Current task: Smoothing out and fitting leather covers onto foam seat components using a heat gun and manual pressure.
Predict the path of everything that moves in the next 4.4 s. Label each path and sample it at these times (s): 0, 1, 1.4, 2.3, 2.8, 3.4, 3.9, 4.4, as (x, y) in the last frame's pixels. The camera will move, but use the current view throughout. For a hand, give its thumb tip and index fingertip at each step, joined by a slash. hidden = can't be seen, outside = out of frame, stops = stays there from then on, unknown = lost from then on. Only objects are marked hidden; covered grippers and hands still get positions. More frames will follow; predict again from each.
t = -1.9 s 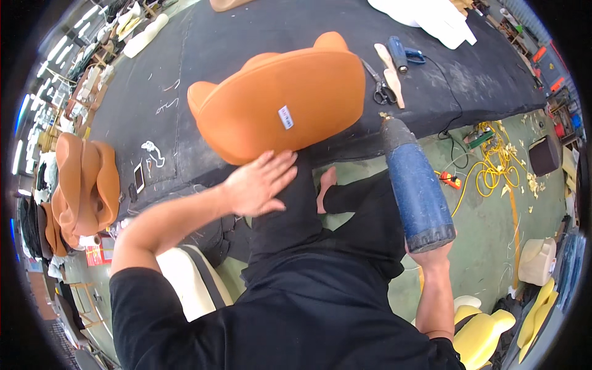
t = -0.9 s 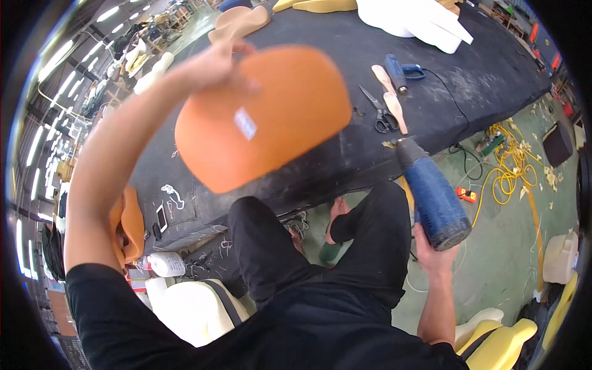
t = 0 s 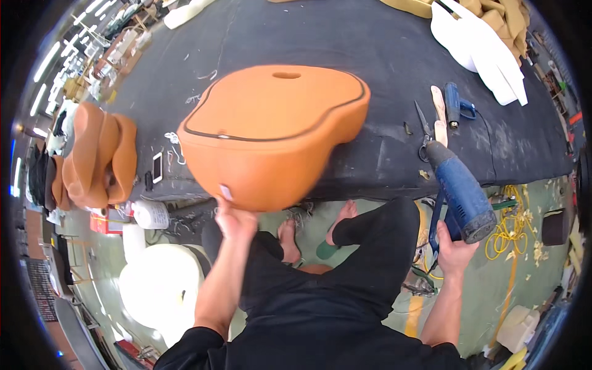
orange leather seat cushion: (270, 129) (329, 132) stops
blue heat gun: (460, 194) (446, 219) (412, 213) (383, 188) (443, 153) (448, 113) (394, 69) (389, 61)
left hand: (218, 194)/(232, 179) (360, 236)/(355, 223) (307, 225)/(308, 221) (317, 192)/(309, 163) (311, 170)/(301, 143) (295, 131)/(288, 109) (236, 161)/(223, 144) (240, 165)/(228, 150)
right hand: (444, 223)/(463, 212) (434, 258)/(449, 236) (418, 250)/(426, 225) (404, 226)/(408, 209) (447, 195)/(454, 184) (458, 156)/(463, 151) (414, 114)/(417, 112) (402, 107)/(404, 99)

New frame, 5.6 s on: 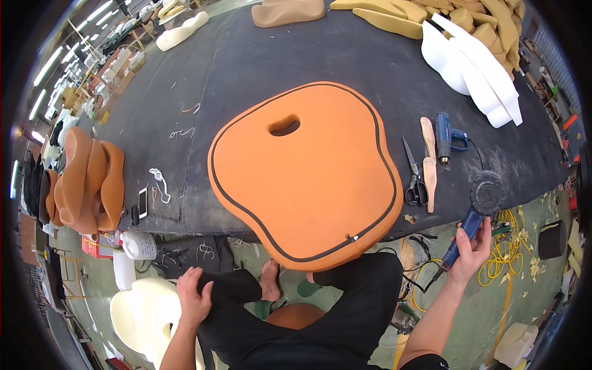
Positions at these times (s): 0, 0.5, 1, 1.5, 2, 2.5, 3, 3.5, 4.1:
orange leather seat cushion: (307, 174) (307, 174) (307, 174) (304, 176) (299, 170) (226, 60) (287, 180) stops
blue heat gun: (483, 199) (473, 223) (466, 189) stops
left hand: (208, 285)/(199, 272) (186, 293)/(171, 285) (184, 292)/(174, 283) (197, 203)/(209, 210) (196, 177)/(217, 168) (84, 118)/(101, 97) (190, 217)/(209, 213) (239, 250)/(243, 253) (247, 252)/(252, 248)
right hand: (462, 230)/(484, 213) (454, 234)/(474, 230) (446, 193)/(463, 189) (386, 116)/(386, 122) (380, 89)/(369, 103) (449, 14)/(404, 13) (397, 191)/(381, 191) (386, 216)/(378, 217) (346, 234)/(349, 233)

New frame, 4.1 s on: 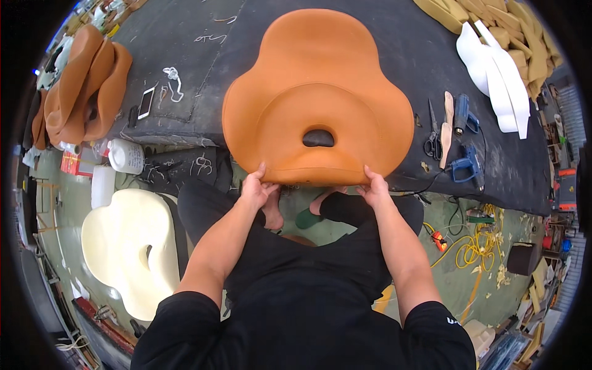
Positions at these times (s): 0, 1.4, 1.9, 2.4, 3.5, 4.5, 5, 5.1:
orange leather seat cushion: (318, 100) (312, 83) (312, 83) (312, 83) (311, 83) (311, 83) (315, 82) (315, 82)
left hand: (262, 163)/(264, 162) (242, 140)/(253, 154) (262, 131)/(264, 138) (265, 134)/(262, 141) (253, 130)/(257, 139) (255, 136)/(266, 144) (263, 137)/(256, 143) (260, 136)/(256, 143)
right hand: (366, 165)/(365, 167) (360, 150)/(354, 162) (356, 148)/(350, 155) (356, 148)/(352, 152) (355, 146)/(350, 151) (356, 146)/(349, 155) (357, 150)/(348, 157) (352, 149)/(346, 155)

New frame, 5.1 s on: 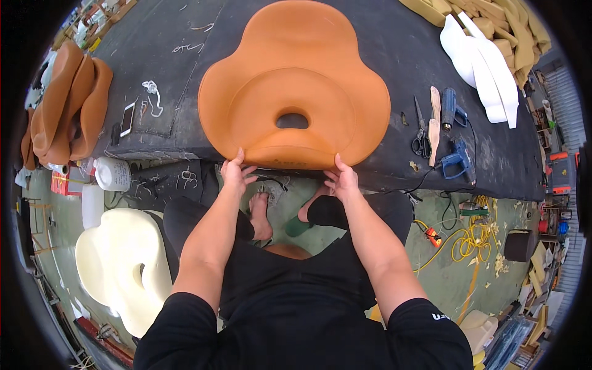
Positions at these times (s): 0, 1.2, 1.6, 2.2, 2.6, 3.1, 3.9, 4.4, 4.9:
orange leather seat cushion: (294, 87) (284, 92) (284, 92) (284, 92) (284, 92) (284, 92) (282, 86) (279, 70) (248, 11)
left hand: (242, 147)/(239, 154) (175, 252)/(178, 251) outside unknown
right hand: (337, 153)/(332, 159) (294, 222)/(299, 204) (297, 221)/(303, 204) (301, 222)/(308, 206) (303, 227)/(309, 213) (301, 230)/(307, 219) (292, 172)/(281, 135) (289, 161)/(275, 122) outside

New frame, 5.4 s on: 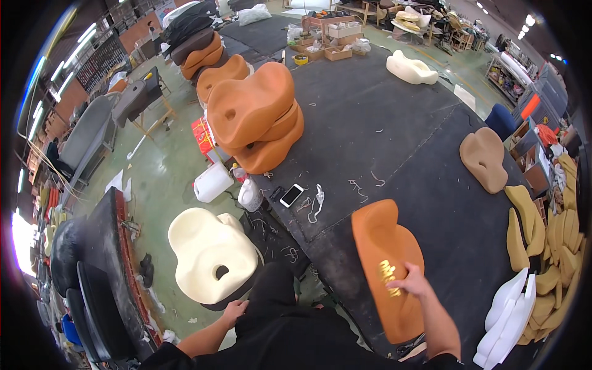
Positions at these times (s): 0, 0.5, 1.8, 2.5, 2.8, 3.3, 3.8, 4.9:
orange leather seat cushion: (388, 268) (398, 193) (356, 156) stops
orange leather seat cushion: (250, 105) (250, 105) (252, 106) (239, 108) (268, 143) (365, 262) (368, 262) (371, 266)
left hand: (249, 303)/(248, 307) (230, 297)/(229, 299) (248, 133)/(242, 117) (207, 90)/(211, 92) (228, 121)/(235, 117) (362, 270)/(360, 244) (389, 260)/(384, 248) (386, 261)/(383, 251)
right hand: (388, 284)/(396, 263) (409, 159)/(407, 159) (309, 238)/(319, 229) (228, 97)/(240, 101) (252, 139)/(270, 139) (357, 285)/(373, 288) (397, 334)/(417, 327) (387, 348)/(398, 345)

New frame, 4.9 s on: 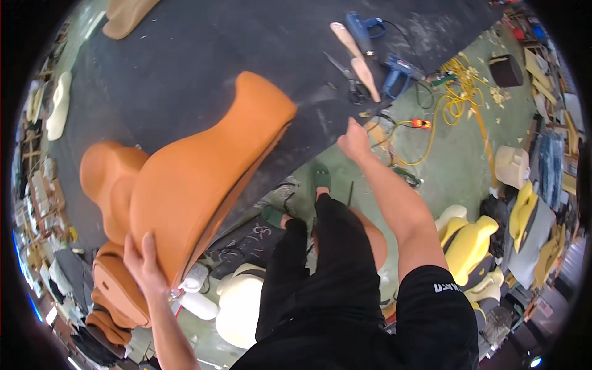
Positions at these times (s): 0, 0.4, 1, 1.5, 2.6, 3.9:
blue heat gun: (401, 73) (401, 73) (407, 72) (444, 53) (326, 100) (321, 94)
left hand: (146, 233)/(145, 226) (121, 258)/(124, 243) (115, 264)/(121, 252) (128, 228)/(140, 231) (146, 214)/(129, 211) (147, 215)/(131, 212)
right hand: (343, 136)/(342, 116) (380, 92)/(388, 97) (402, 84)/(403, 83) (449, 127)/(419, 74) (366, 146)/(356, 127) (362, 139)/(354, 120)

